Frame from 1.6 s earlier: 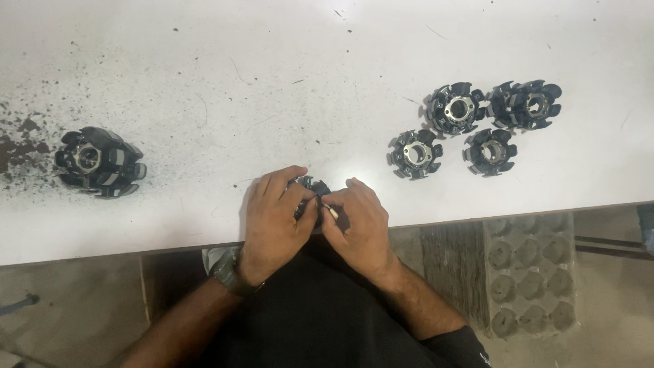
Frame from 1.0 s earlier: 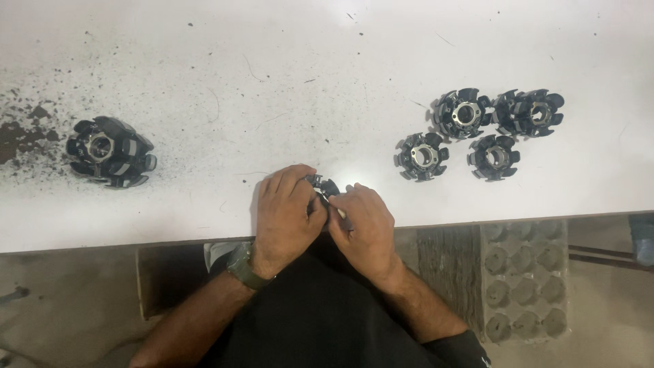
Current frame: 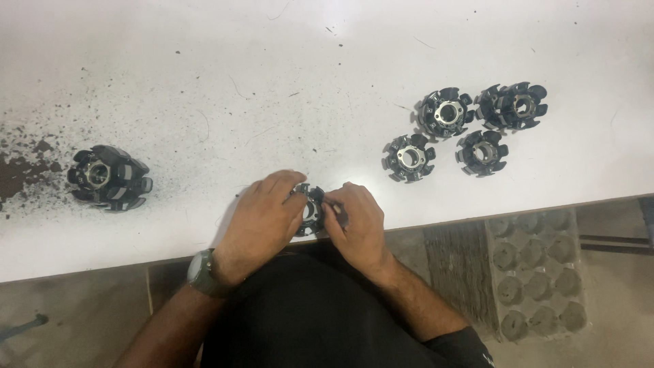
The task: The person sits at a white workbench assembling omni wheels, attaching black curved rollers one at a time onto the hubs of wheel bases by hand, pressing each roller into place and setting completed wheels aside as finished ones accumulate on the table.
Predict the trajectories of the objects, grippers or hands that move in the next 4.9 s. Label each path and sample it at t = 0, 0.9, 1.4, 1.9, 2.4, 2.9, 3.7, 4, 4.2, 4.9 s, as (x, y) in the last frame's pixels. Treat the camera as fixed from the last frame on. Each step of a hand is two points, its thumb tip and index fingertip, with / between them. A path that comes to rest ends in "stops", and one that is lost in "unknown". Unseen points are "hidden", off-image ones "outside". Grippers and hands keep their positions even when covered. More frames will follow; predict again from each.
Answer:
black wheel hub with metal centre: (308, 211) (332, 195) (347, 168) (413, 95) stops
black wheel hub with metal centre: (99, 174) (99, 174) (99, 174) (260, 138) (337, 133) (326, 125) (323, 134) (319, 139) (327, 148) (383, 162)
small blade with taped handle: (336, 209) (353, 184) (358, 163) (384, 151) (368, 158) (345, 157) (343, 159) (339, 161) (343, 166) hidden
left hand: (299, 210)/(302, 195) (332, 175)/(331, 167) (321, 167)/(318, 158) (276, 160)/(252, 108) (336, 163)/(333, 142) (322, 150)/(319, 141) (322, 154)/(318, 150) (319, 157)/(315, 154) (324, 160)/(322, 157) (358, 166)/(349, 157)
right hand: (327, 206)/(331, 197) (345, 182)/(347, 174) (348, 155)/(350, 152) (385, 154)/(388, 147) (368, 164)/(372, 155) (339, 157)/(340, 144) (337, 158)/(339, 149) (333, 159)/(334, 151) (337, 168)/(338, 161) (383, 167)/(388, 159)

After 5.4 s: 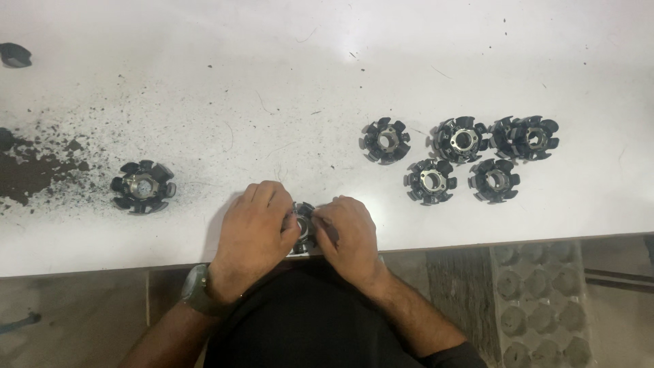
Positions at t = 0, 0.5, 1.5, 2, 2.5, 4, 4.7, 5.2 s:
black wheel hub with metal centre: (300, 227) (301, 218) (297, 215) (344, 215) (357, 170) stops
black wheel hub with metal centre: (143, 187) (143, 187) (143, 187) (125, 191) (273, 222) (251, 227) (248, 230) (248, 234)
small blade with taped handle: hidden hidden hidden hidden (324, 210) (259, 244) (245, 247) (247, 251)
left hand: (289, 218)/(285, 208) (293, 221)/(297, 209) (279, 212)/(277, 208) (136, 218)/(69, 156) (272, 240)/(259, 187) (220, 236)/(217, 208) (217, 240)/(214, 227) (215, 235)/(207, 232)
right hand: (316, 221)/(317, 213) (318, 209)/(319, 200) (302, 217)/(303, 207) (348, 214)/(353, 211) (327, 216)/(330, 210) (250, 240)/(247, 227) (241, 246)/(237, 233) (237, 248)/(239, 235)

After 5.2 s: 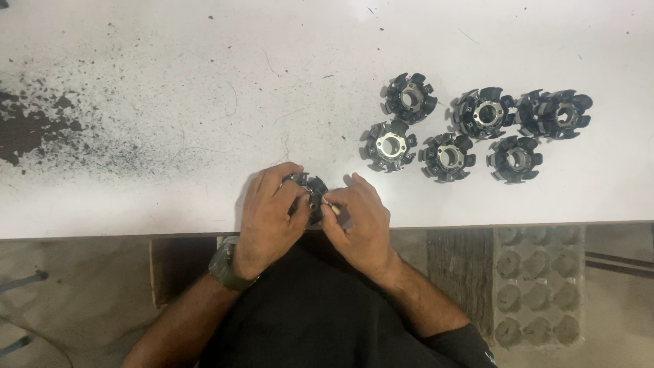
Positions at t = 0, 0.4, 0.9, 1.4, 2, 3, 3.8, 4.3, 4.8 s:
black wheel hub with metal centre: (306, 197) (303, 199) (305, 199) (314, 202) (299, 214) (314, 229) (311, 230) (302, 259) (415, 205)
black wheel hub with metal centre: (448, 156) (448, 156) (448, 156) (448, 156) (448, 156) (448, 156) (448, 156) (448, 156) (417, 189)
small blade with taped handle: (333, 208) (328, 211) (334, 209) (337, 215) (345, 221) (343, 237) (332, 241) (361, 255) (389, 239)
left hand: (305, 197)/(301, 194) (303, 199)/(300, 192) (313, 199)/(310, 191) (311, 202)/(308, 195) (283, 206)/(268, 196) (305, 219)/(303, 207) (295, 231)/(291, 227) (317, 285)/(316, 225) (454, 271)/(466, 176)
right hand: (324, 206)/(329, 197) (321, 209)/(323, 200) (328, 205)/(329, 198) (328, 213)/(333, 202) (333, 217)/(336, 210) (333, 236)/(336, 228) (318, 238)/(322, 231) (356, 256)/(360, 252) (457, 259)/(491, 245)

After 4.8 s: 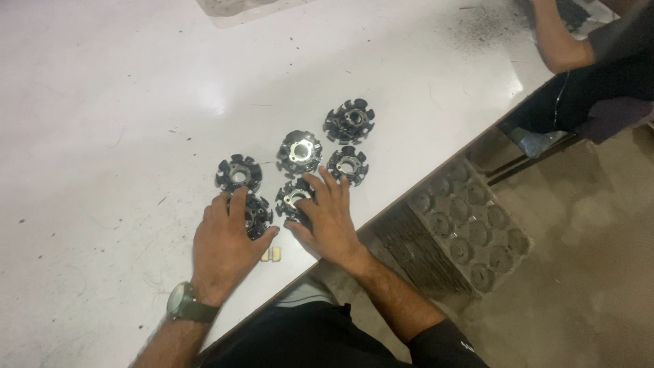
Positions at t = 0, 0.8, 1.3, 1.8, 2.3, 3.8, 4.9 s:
black wheel hub with metal centre: (248, 215) (234, 135) (277, 97) (393, 6) stops
black wheel hub with metal centre: (297, 200) (352, 145) (349, 134) (450, 44) stops
black wheel hub with metal centre: (299, 153) (299, 153) (306, 119) (420, 25) stops
small blade with taped handle: (268, 254) (268, 254) (271, 231) (273, 210) (276, 190) (20, 254) (225, 229)
left hand: (276, 234)/(243, 185) (259, 144)/(230, 101) (319, 120)/(286, 55) (329, 101)/(325, 82) (128, 253)/(119, 235) outside unknown
right hand: (288, 227)/(299, 207) (334, 157)/(351, 134) (327, 148)/(363, 104) (392, 71)/(416, 57) (287, 182)/(287, 162) (12, 260)/(17, 248) (206, 224)/(209, 225)

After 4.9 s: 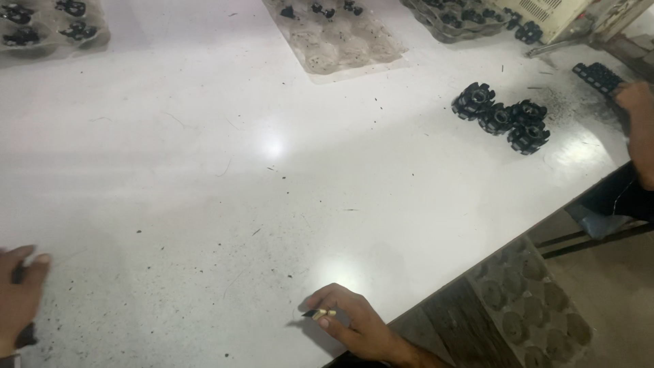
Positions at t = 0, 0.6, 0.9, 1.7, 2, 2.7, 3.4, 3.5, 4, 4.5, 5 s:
small blade with taped handle: (320, 314) (366, 326) (367, 316) (335, 364) (339, 367) outside outside outside outside outside outside
bunch of small black roller pieces: hidden (302, 298) (291, 316) stops
right hand: (323, 318)/(323, 318) (369, 333)/(371, 330) (370, 327)/(374, 315) outside outside outside outside outside outside outside outside

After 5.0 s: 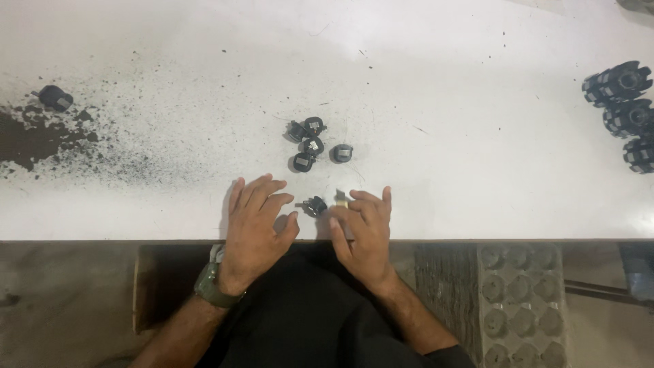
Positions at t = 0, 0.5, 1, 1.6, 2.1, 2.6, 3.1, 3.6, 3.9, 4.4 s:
small blade with taped handle: (341, 199) (327, 199) (323, 200) (323, 204) (325, 244) (328, 242) (342, 207) (318, 201) (320, 205) (313, 195)
small black roller piece: (314, 206) (311, 213) (306, 216) (306, 222) (317, 218) (318, 217) (366, 169) stops
small black roller piece: (302, 162) (302, 162) (302, 162) (302, 162) (302, 162) (302, 162) (296, 190) (301, 220) (309, 221) (303, 217)
left hand: (295, 216)/(291, 201) (300, 213)/(299, 204) (292, 223)/(292, 216) (291, 223)/(290, 221) (306, 226)/(299, 227) (308, 225)/(301, 225) (302, 196)/(303, 179) (288, 214)/(297, 187) (293, 237)/(300, 220) (292, 232)/(291, 223)
right hand: (329, 223)/(330, 211) (313, 230)/(320, 208) (310, 233)/(319, 213) (312, 238)/(319, 218) (319, 244)/(323, 234) (323, 236)/(322, 227) (353, 219)/(346, 206) (304, 234)/(311, 210) (305, 237)/(316, 216) (304, 233)/(310, 210)

